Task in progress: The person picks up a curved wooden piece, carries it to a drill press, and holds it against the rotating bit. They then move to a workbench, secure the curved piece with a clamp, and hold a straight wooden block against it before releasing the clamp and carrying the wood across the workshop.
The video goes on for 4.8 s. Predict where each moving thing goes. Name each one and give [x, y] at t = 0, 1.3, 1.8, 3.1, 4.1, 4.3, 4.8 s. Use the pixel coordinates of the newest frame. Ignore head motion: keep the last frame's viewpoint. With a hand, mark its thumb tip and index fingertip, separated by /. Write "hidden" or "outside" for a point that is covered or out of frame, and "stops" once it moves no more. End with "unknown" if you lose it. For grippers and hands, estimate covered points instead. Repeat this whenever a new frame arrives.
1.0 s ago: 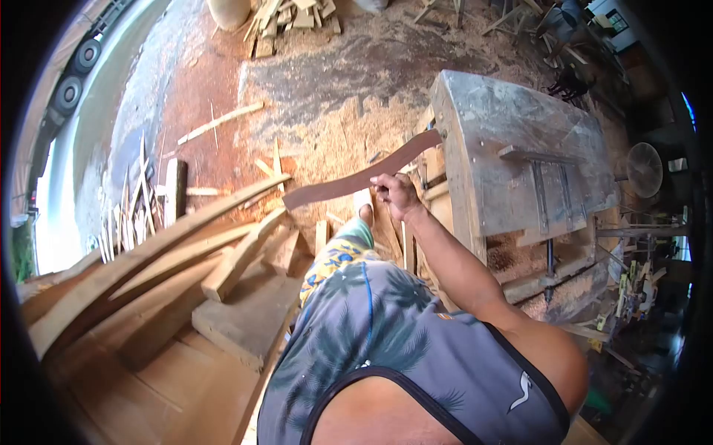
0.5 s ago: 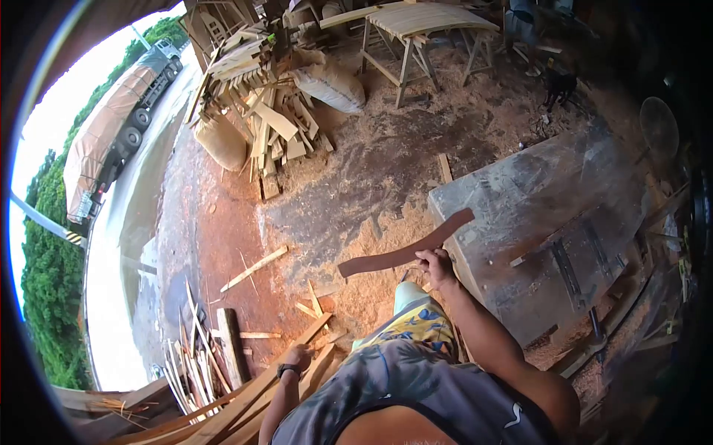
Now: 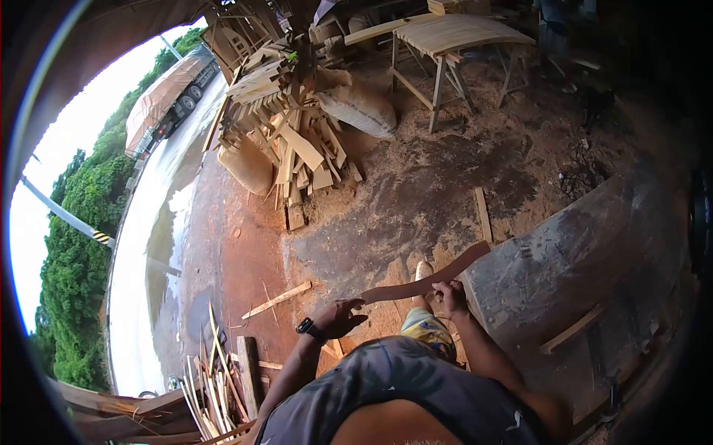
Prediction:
curved reddish-brown wooden template: [429, 283] [396, 59] [425, 40] [465, 11] [516, 14] [526, 19] [525, 5]
left hand: [365, 316]/[362, 301] [387, 96]/[389, 94] [409, 66]/[408, 66] [460, 32]/[458, 33] [510, 31]/[509, 37] [517, 34]/[516, 39] [526, 22]/[526, 25]
right hand: [435, 282]/[436, 285] [407, 81]/[407, 83] [439, 61]/[440, 63] [497, 48]/[495, 50] [532, 50]/[531, 52] [531, 47]/[532, 51] [550, 44]/[551, 48]

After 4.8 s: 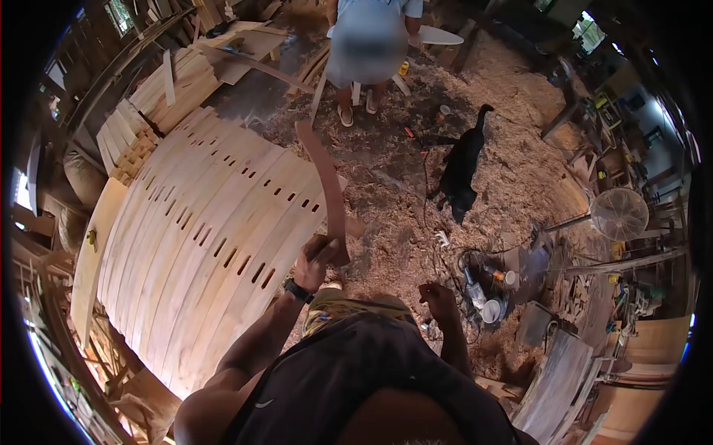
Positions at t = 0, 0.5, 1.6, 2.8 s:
curved reddish-brown wooden template: [332, 191] [384, 123] [239, 34] [249, 23]
left hand: [335, 240]/[336, 245] [375, 180]/[370, 177] [241, 63]/[238, 64] [345, 108]/[343, 113]
right hand: [423, 286]/[421, 286] [457, 254]/[456, 252] [448, 147]/[445, 149] [407, 95]/[404, 95]

